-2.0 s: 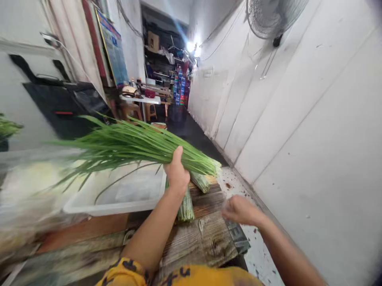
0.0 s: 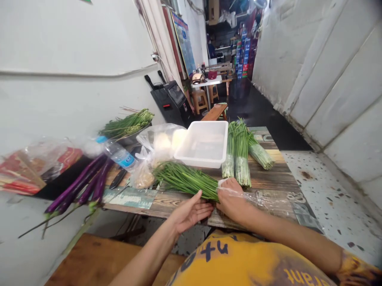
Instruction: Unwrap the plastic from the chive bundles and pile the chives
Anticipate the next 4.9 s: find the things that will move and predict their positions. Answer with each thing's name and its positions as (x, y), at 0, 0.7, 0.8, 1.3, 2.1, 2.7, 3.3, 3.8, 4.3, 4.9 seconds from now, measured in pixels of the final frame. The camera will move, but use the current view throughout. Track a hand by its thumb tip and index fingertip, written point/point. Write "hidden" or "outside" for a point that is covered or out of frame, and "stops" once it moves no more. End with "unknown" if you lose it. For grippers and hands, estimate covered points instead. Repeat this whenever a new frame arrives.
bundle of green chives: (190, 180) (203, 187) stops
bundle of green chives: (257, 151) (257, 151) (257, 151) (253, 144) (288, 124) (260, 110) (228, 108) (230, 110) (227, 112) (261, 123)
clear plastic wrap: (242, 193) (259, 175) (254, 187) (270, 154) (343, 194) (349, 183) (357, 171) (355, 165) (350, 151) (341, 156)
left hand: (203, 189)/(208, 198) (209, 201)/(208, 208) (225, 200)/(222, 184) (250, 171)/(250, 160) (304, 146)/(307, 152) (301, 153)/(296, 140) (306, 162)/(298, 144) (303, 162)/(296, 146) (297, 171)/(289, 157) (295, 171)/(292, 150)
right hand: (220, 196)/(221, 194) (255, 182)/(241, 175) (248, 192)/(234, 191) (254, 161)/(264, 157) (299, 184)/(316, 165) unknown

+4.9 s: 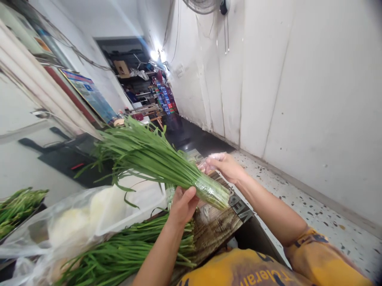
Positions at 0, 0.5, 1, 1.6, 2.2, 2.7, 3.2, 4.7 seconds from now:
bundle of green chives: (161, 161) (174, 167) (161, 164) (140, 176) (142, 171) (135, 184) (122, 246) (136, 227)
bundle of green chives: (181, 177) (181, 177) (181, 177) (181, 177) (181, 177) (181, 177) (181, 177) (194, 173)
clear plastic wrap: (213, 161) (196, 206) (216, 228) (232, 146) (231, 232) (218, 193) (225, 192) hidden
left hand: (193, 185)/(193, 168) (162, 159)/(190, 159) (160, 158)/(178, 155) (149, 166)/(160, 161) (151, 164)/(162, 160) (129, 172)/(144, 167) (126, 230)/(133, 224) (173, 234)/(167, 244)
right hand: (205, 160)/(203, 166) (189, 233)/(187, 235) (221, 223)/(216, 226) (230, 167)/(220, 168) (230, 216)/(226, 206) (209, 197)/(225, 202) (219, 191)/(229, 200) (199, 170)/(198, 176)

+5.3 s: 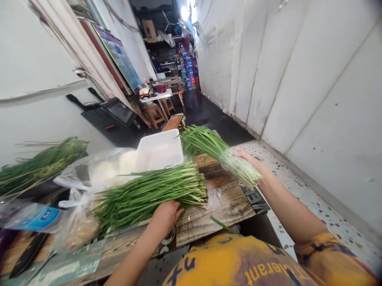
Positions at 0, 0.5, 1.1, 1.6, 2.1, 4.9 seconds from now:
bundle of green chives: (221, 153) (226, 159) (225, 162) (222, 159) (224, 154) (186, 150)
clear plastic wrap: hidden hidden (288, 149) (270, 165) (261, 199) (267, 181)
right hand: (232, 154)/(225, 159) (232, 163)/(227, 165) (279, 161)/(267, 160) (258, 169)/(254, 173) (270, 213)/(265, 217) (261, 189)/(276, 191)

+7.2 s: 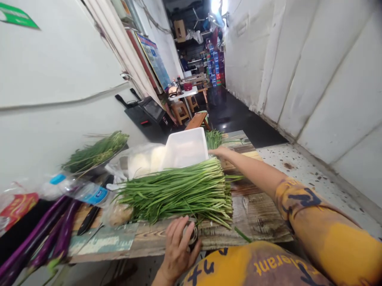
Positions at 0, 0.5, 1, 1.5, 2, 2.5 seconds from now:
bundle of green chives: (215, 145) (236, 132) (279, 178) (258, 173) (269, 170) (265, 171)
clear plastic wrap: hidden hidden hidden (358, 179) (339, 173) (362, 181)
left hand: (194, 237)/(196, 223) (190, 227)/(192, 210) (261, 181)/(291, 154) (264, 175)/(286, 164) (274, 173)/(283, 164) (272, 172)/(278, 166)
right hand: (209, 151)/(216, 153) (235, 132)/(239, 135) unknown

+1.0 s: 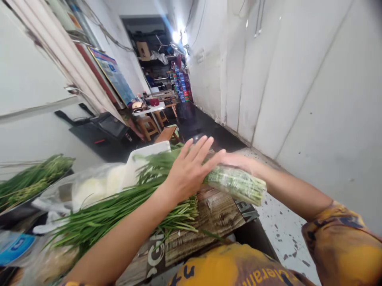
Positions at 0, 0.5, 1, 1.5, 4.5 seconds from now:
bundle of green chives: (206, 171) (192, 170) (193, 166) (189, 167) (161, 175)
left hand: (208, 179)/(219, 154) (207, 173)/(219, 162) (212, 170)/(218, 162) (210, 169)/(215, 164) (168, 180)/(172, 167)

